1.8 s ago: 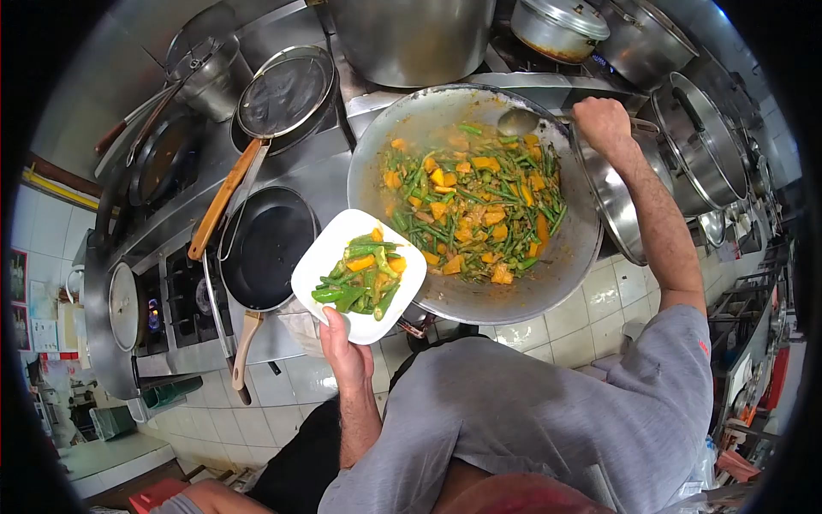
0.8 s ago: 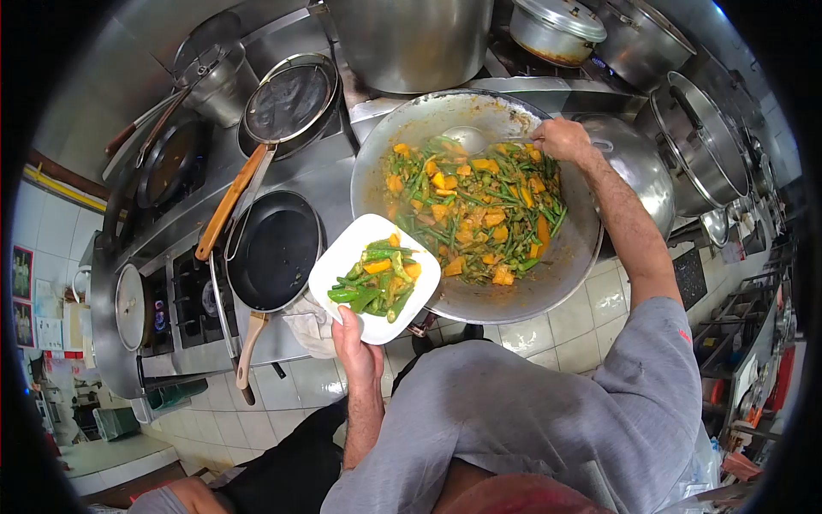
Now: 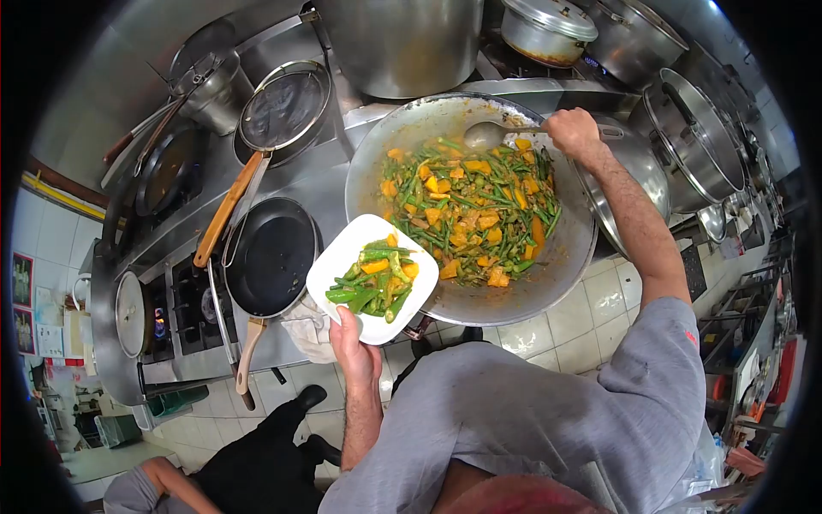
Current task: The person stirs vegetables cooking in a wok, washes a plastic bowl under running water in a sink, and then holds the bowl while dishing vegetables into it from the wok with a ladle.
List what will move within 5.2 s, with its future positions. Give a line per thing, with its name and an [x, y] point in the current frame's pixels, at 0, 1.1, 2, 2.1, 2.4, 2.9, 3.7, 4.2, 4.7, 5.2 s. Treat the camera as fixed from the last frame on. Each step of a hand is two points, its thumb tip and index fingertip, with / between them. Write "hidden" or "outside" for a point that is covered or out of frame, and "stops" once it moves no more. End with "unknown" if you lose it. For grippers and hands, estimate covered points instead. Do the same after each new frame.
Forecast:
white square plastic bowl: [372, 279] [374, 288] [425, 239] [430, 239] [418, 251] hidden hidden [346, 277] [339, 283] [344, 276]
long metal ladle: [529, 130] [499, 138] [520, 212] [523, 210] [564, 187] [568, 290] [571, 270] [513, 245] [524, 249] [491, 256]
left hand: [340, 308]/[347, 286] [343, 317]/[349, 295] [389, 258]/[402, 236] [394, 258]/[407, 237] [379, 273]/[392, 251] unknown
right hand: [557, 134]/[554, 134] [524, 142]/[520, 137] [583, 229]/[577, 214] [596, 227]/[582, 214] [628, 243]/[622, 222] [588, 308]/[582, 296] [599, 292]/[590, 275] [526, 263]/[521, 251] [559, 269]/[542, 252] [522, 272]/[498, 252]

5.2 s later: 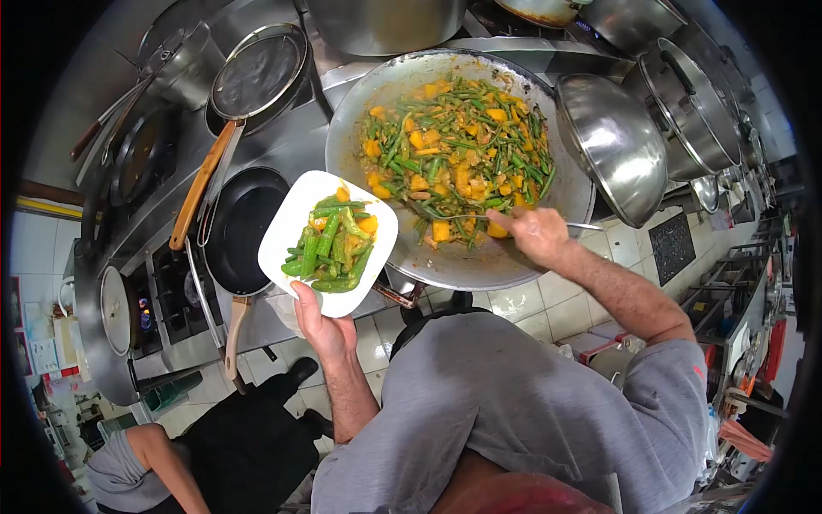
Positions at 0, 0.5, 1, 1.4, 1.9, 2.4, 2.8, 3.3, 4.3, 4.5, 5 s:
white square plastic bowl: [327, 243] [332, 248] [330, 253] [331, 256] [337, 237] [333, 267] [337, 253] [332, 251] [339, 259] [336, 258] [333, 254]
long metal ladle: [485, 216] [519, 184] [517, 94] [520, 116] [547, 143] [492, 92] [494, 111] [544, 83] [494, 111] [530, 111] [568, 117]
left hand: [292, 284]/[305, 255] [295, 289]/[306, 260] [293, 295]/[303, 264] [297, 296]/[306, 265] [303, 274]/[313, 247] [303, 308]/[309, 280] [306, 292]/[314, 267] [299, 289]/[308, 264] [306, 299]/[314, 271] [304, 298]/[312, 271] [300, 294]/[308, 265]
right hand: [519, 232]/[492, 212] [550, 191]/[538, 177] [548, 117]/[533, 102] [530, 124]/[533, 122] [586, 161]/[568, 141] [502, 96]/[502, 96] [505, 118]/[500, 110] [568, 87]/[550, 81] [506, 117]/[494, 108] [543, 120]/[529, 110] [606, 149]/[586, 127]

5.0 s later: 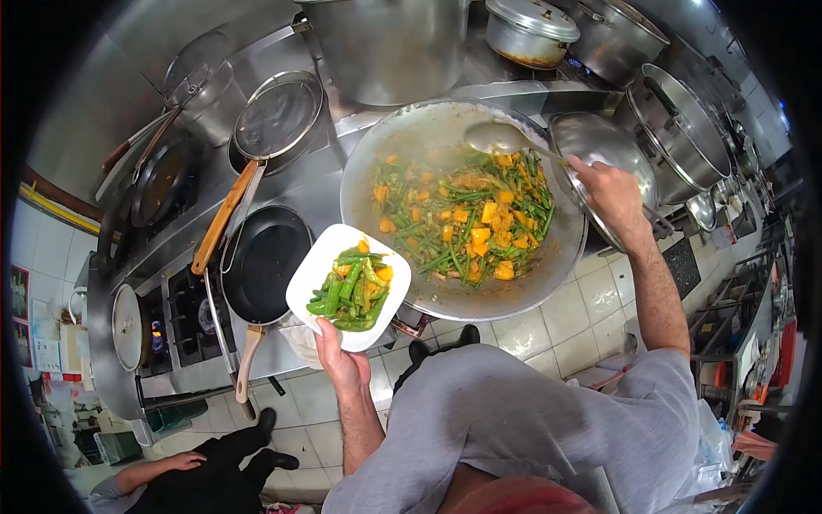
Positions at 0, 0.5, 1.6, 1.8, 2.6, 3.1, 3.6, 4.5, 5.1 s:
white square plastic bowl: [348, 287] [348, 288] [351, 290] [352, 291] [354, 294] [353, 289] [353, 286] [419, 211] [427, 222]
long metal ladle: [555, 157] [504, 140] [527, 126] [525, 140] [488, 140] [476, 144] [471, 156] [514, 181] [551, 140]
right hand: [590, 183]/[572, 165] [516, 142]/[515, 138] [542, 135]/[535, 129] [538, 140]/[534, 137] [501, 143]/[491, 140] [486, 147]/[479, 141] [481, 159]/[473, 152] [543, 185]/[528, 172] [575, 155]/[561, 141]

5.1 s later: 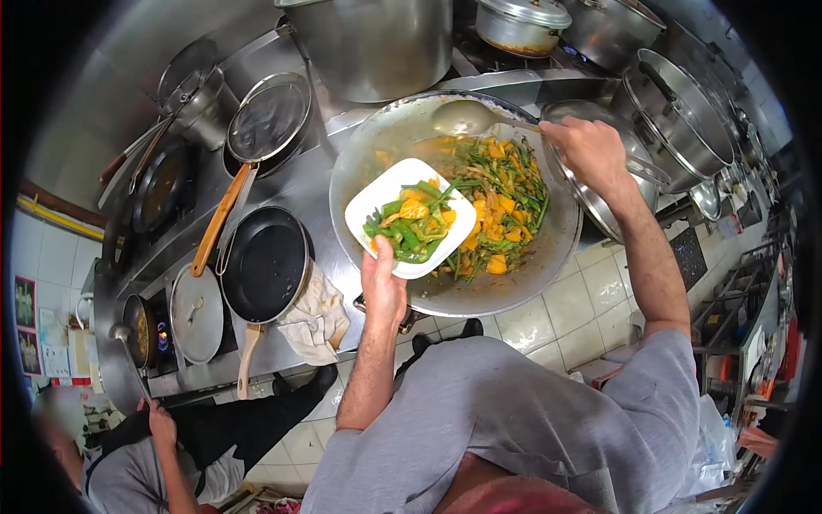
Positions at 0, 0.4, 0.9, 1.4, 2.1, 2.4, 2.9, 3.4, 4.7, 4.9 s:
white square plastic bowl: [411, 218] [391, 242] [377, 247] [387, 213] [427, 197] [425, 203] [399, 232] [390, 231] [433, 206] [436, 212]
long metal ladle: [537, 130] [535, 122] [477, 136] [495, 122] [514, 154] [530, 126] [510, 131] [485, 141] [518, 162] [541, 150]
left hand: [376, 237]/[388, 220] [359, 266]/[365, 247] [347, 273]/[355, 255] [361, 232]/[371, 217] [403, 213]/[413, 200] [406, 222]/[412, 208] [378, 258]/[382, 241] [367, 255]/[374, 240] [415, 221]/[421, 211] [418, 233]/[424, 222]
right hand: [563, 144]/[547, 130] [539, 126]/[540, 127] [494, 145]/[486, 139] [511, 127]/[506, 117] [558, 175]/[531, 153] [565, 148]/[543, 126] [521, 132]/[520, 132] [495, 150]/[487, 142] [562, 181]/[540, 161] [575, 186]/[562, 164]

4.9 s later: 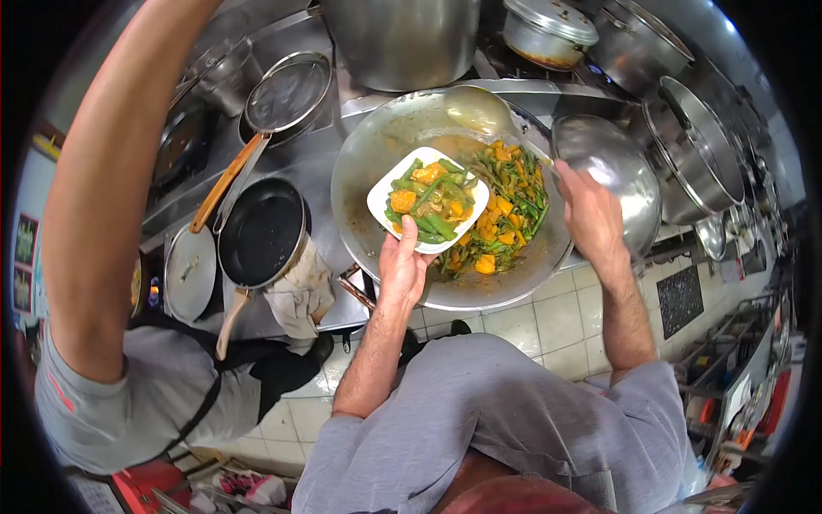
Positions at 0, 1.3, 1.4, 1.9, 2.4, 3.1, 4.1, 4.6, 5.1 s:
white square plastic bowl: [428, 200] [317, 501] [323, 511] outside hidden hidden hidden hidden hidden
long metal ladle: [539, 153] hidden hidden hidden hidden hidden [536, 240] [557, 214] [517, 209]
left hand: [406, 217]/[415, 209] outside/[327, 504] outside/[332, 513] outside outside outside [281, 435]/[282, 431] [362, 338]/[355, 326] [382, 319]/[369, 301]
right hand: [569, 193]/[559, 170] [284, 428]/[273, 426] [279, 446]/[271, 445] [256, 468]/[254, 469] [260, 466]/[258, 466] [272, 465]/[269, 461] [546, 283]/[561, 266] [569, 252]/[584, 237] [529, 221]/[536, 209]

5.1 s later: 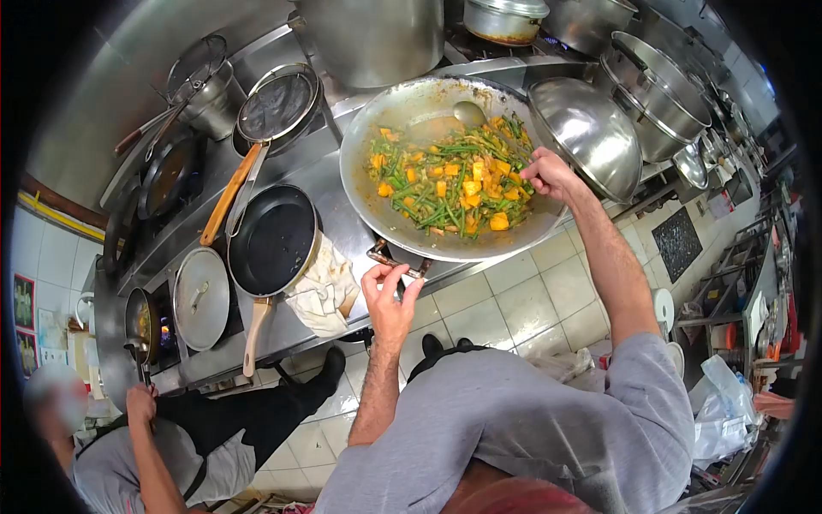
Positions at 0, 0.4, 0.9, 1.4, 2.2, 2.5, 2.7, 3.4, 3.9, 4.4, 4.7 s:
long metal ladle: [516, 162] [573, 199] [570, 176] [553, 236] [455, 186] [441, 174] [477, 169] [546, 233] [533, 199] [472, 185] [540, 133]
left hand: [419, 282]/[403, 265] [408, 280]/[397, 264] [418, 282]/[406, 265] [420, 282]/[408, 265] [417, 284]/[404, 266] [418, 284]/[404, 264] [418, 283]/[401, 262] [417, 283]/[401, 261] [417, 284]/[402, 263] [403, 291]/[386, 270] [415, 282]/[386, 254]
right hand: [530, 169]/[532, 159] [611, 240]/[605, 220] [600, 225]/[594, 196] [572, 261]/[568, 248] [500, 212]/[476, 189] [476, 195]/[454, 177] [512, 189]/[491, 173] [573, 253]/[566, 239] [549, 214]/[543, 198] [499, 206]/[486, 186] [556, 156]/[548, 142]

